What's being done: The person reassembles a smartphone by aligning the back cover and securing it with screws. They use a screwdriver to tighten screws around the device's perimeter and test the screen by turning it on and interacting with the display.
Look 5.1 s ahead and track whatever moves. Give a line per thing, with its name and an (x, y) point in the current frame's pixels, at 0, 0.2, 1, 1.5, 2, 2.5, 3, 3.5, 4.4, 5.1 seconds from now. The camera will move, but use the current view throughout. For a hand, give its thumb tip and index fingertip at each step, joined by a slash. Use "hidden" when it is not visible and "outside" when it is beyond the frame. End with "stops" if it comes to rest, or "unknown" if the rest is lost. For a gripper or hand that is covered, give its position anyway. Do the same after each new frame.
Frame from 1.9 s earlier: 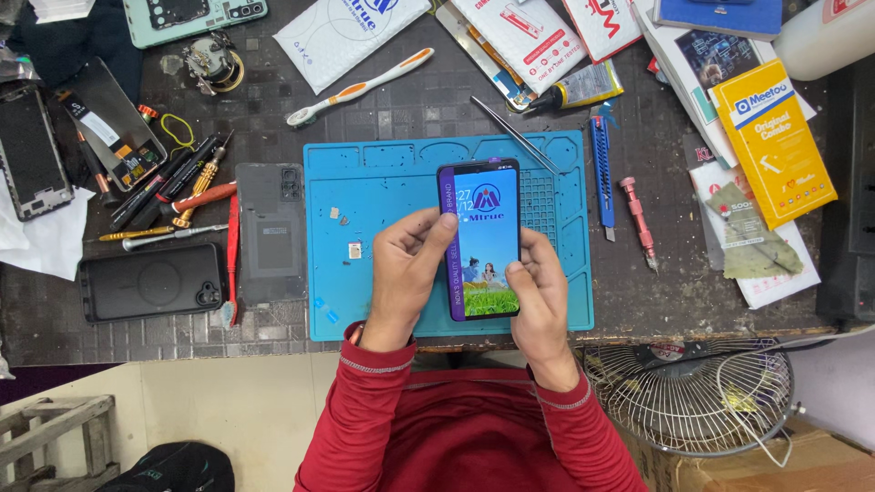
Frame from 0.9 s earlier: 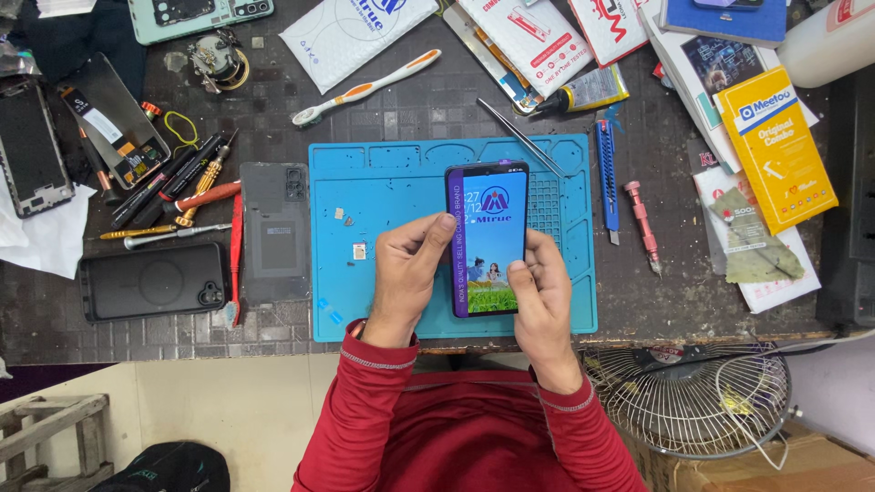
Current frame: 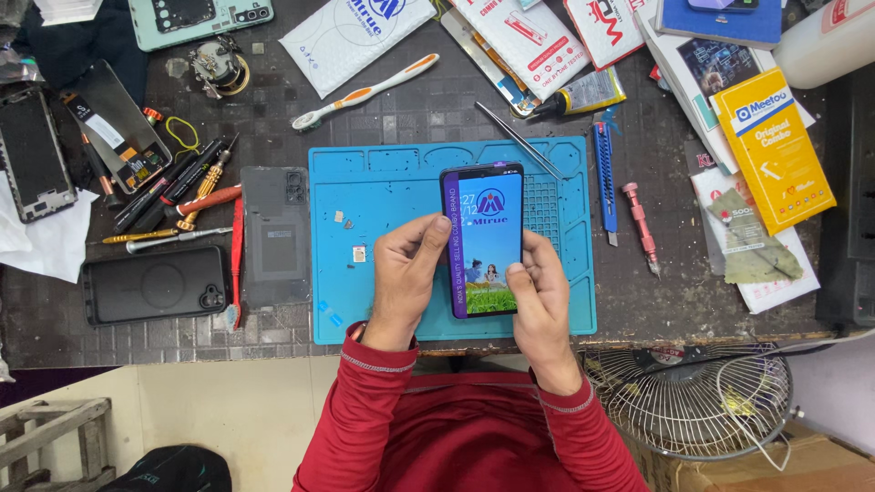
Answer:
blue smartphone without back cover: (483, 242) (483, 243) (430, 260) (429, 264) (442, 264) (463, 274) (483, 291) (499, 298) (493, 313) (495, 316)
left hand: (443, 223)/(460, 216) (444, 224)/(461, 215) (391, 241)/(447, 196) (357, 229)/(467, 194) (374, 233)/(484, 200) (407, 254)/(508, 210) (449, 272)/(521, 226) (486, 300)/(531, 253) (481, 307)/(528, 283) (477, 308)/(530, 305)
right hand: (514, 265)/(506, 233) (514, 267)/(507, 233) (438, 341)/(471, 293) (467, 357)/(507, 327) (491, 333)/(494, 290) (498, 335)/(499, 288) (560, 272)/(567, 248) (534, 267)/(545, 266) (532, 242)/(542, 242) (537, 234)/(544, 232)

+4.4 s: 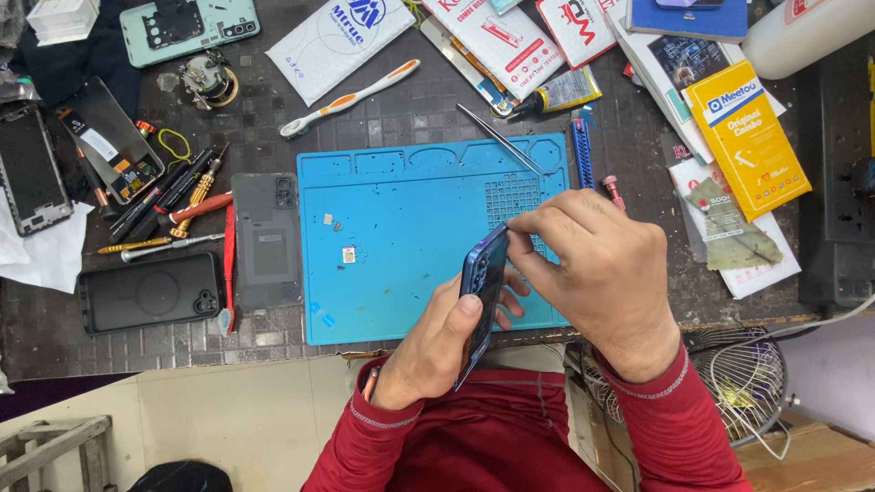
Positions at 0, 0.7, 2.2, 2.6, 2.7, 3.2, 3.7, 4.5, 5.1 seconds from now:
blue smartphone without back cover: (481, 301) (483, 304) (485, 304) (484, 293) (485, 290) (485, 290) (480, 292) (488, 270) (482, 291)
left hand: (469, 294)/(515, 273) (464, 294)/(518, 294) (459, 289)/(525, 289) (471, 276)/(523, 280) (472, 276)/(521, 280) (474, 275)/(520, 278) (456, 275)/(518, 247) (486, 287)/(513, 281) (468, 279)/(516, 275)
right hand: (516, 231)/(525, 230) (521, 224)/(527, 221) (523, 232)/(528, 212) (521, 226)/(533, 217) (522, 224)/(534, 218) (525, 218)/(532, 212) (532, 214)/(539, 203) (521, 223)/(529, 216) (526, 220)/(534, 211)

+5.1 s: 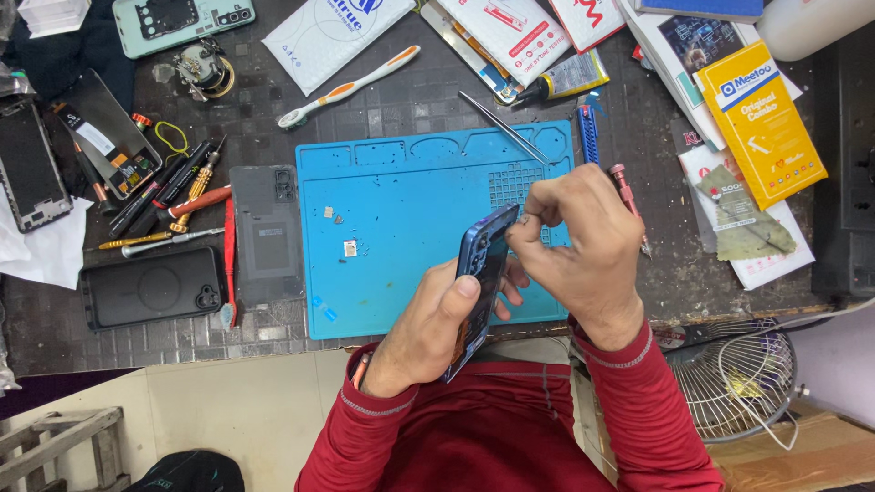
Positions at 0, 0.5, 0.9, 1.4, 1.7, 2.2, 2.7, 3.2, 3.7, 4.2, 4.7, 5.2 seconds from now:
blue smartphone without back cover: (481, 287) (487, 279) (487, 297) (455, 295) (459, 300) (456, 317) (463, 317) (459, 323) (470, 256) (491, 244) (486, 244) (519, 237)
left hand: (466, 275)/(516, 269) (477, 285)/(520, 268) (473, 289)/(522, 284) (403, 233)/(526, 262) (422, 231)/(529, 280) (441, 242)/(535, 313) (446, 241)/(538, 315) (445, 245)/(537, 326) (488, 245)/(459, 203) (446, 250)/(462, 206) (519, 277)/(454, 196) (515, 264)/(470, 192)
right hand: (527, 213)/(534, 204) (524, 216)/(533, 210) (525, 224)/(536, 213) (548, 212)/(553, 204) (532, 243)/(521, 222) (555, 275)/(524, 248) (554, 267)/(539, 241) (563, 281)/(535, 263) (488, 342)/(505, 281) (530, 288)/(543, 239) (497, 311)/(522, 259) (534, 275)/(551, 250)

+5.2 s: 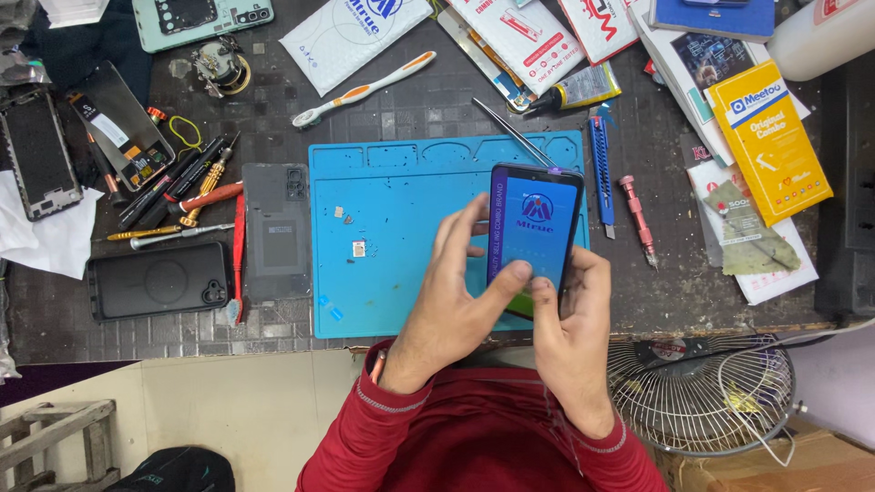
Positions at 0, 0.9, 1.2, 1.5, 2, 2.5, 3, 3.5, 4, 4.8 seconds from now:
blue smartphone without back cover: (530, 242) (470, 254) stops
pink precision screwdriver: (638, 220) (638, 220) (638, 220) (638, 220) (631, 213) (617, 227) (359, 196) (354, 192) (401, 187) (533, 234)
left hand: (523, 269)/(480, 195) (308, 297)/(273, 282) (320, 297)/(278, 282) (318, 291)/(279, 281) (322, 264)/(312, 249) (367, 267)/(355, 243) (364, 255)/(352, 228) (360, 258)/(355, 235) (360, 254)/(346, 235) (467, 269)/(459, 256)
right hand: (540, 281)/(558, 256) (493, 290)/(480, 266) (503, 301)/(481, 273) (512, 304)/(482, 280) (625, 214)/(646, 194) (623, 229)/(640, 229) (374, 211)/(378, 185) (372, 202)/(375, 177) (418, 188)/(427, 171) (549, 233)/(561, 205)

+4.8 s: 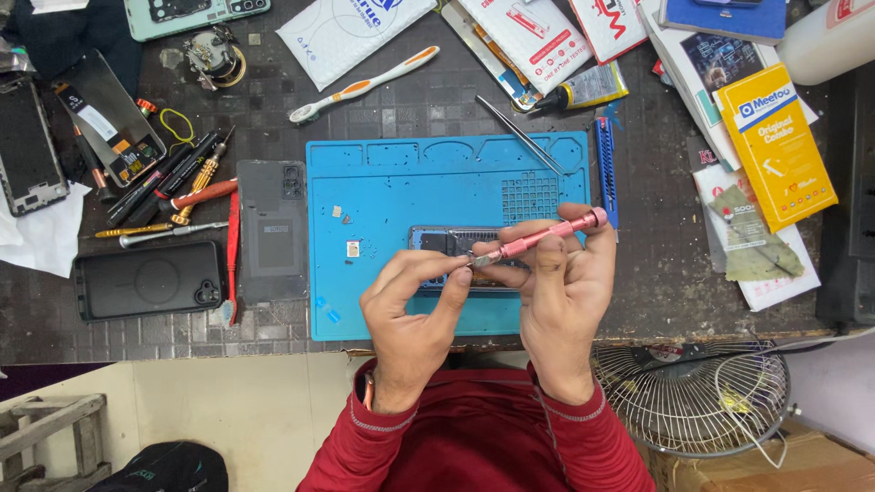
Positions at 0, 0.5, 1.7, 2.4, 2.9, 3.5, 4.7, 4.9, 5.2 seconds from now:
pink precision screwdriver: (539, 239) (549, 270) (541, 265) (465, 203) (458, 206) hidden hidden hidden hidden
left hand: (466, 270)/(459, 257) (459, 264)/(450, 254) (457, 272)/(440, 244) (467, 295)/(424, 207) stops
right hand: (552, 236)/(564, 207) (503, 270)/(615, 234) (496, 266)/(608, 231) (454, 225)/(479, 172) (449, 224)/(465, 176) (429, 226)/(438, 209) (441, 204)/(488, 187) (436, 207)/(485, 193) (429, 206)/(479, 191)

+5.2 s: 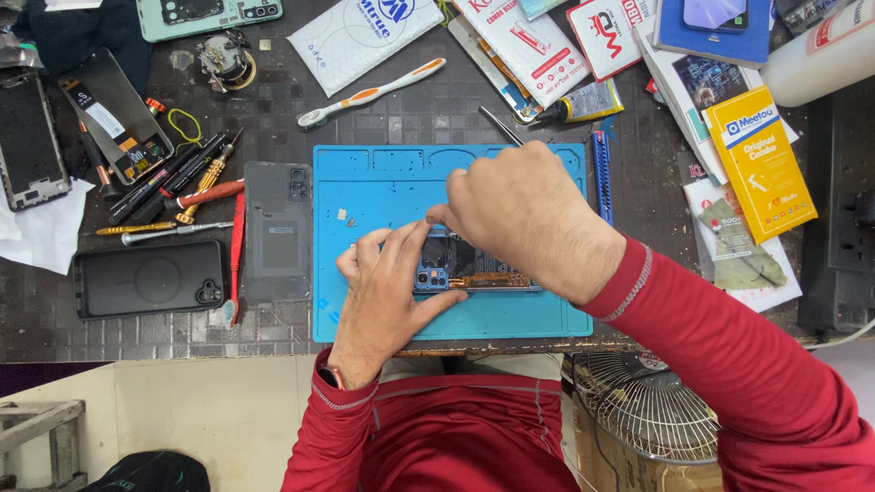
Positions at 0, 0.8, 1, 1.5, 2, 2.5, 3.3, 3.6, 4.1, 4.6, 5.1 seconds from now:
pink precision screwdriver: hidden (430, 180) (377, 190) (329, 230) (327, 228) (595, 225) (609, 233) (607, 233) (609, 240) (575, 252) (578, 243)
left hand: (464, 301)/(426, 219) (465, 300)/(422, 219) (460, 299)/(423, 231) (447, 288)/(423, 219) (449, 289)/(423, 218) (465, 302)/(425, 221) stops
right hand: (436, 215)/(484, 201) (428, 200)/(429, 173) (375, 206)/(377, 179) (328, 247)/(328, 227) (326, 242)/(322, 223) (563, 230)/(646, 186) (581, 236)/(654, 199) (580, 238)/(653, 200) (579, 244)/(652, 216) (552, 256)/(588, 230) (564, 252)/(580, 219)

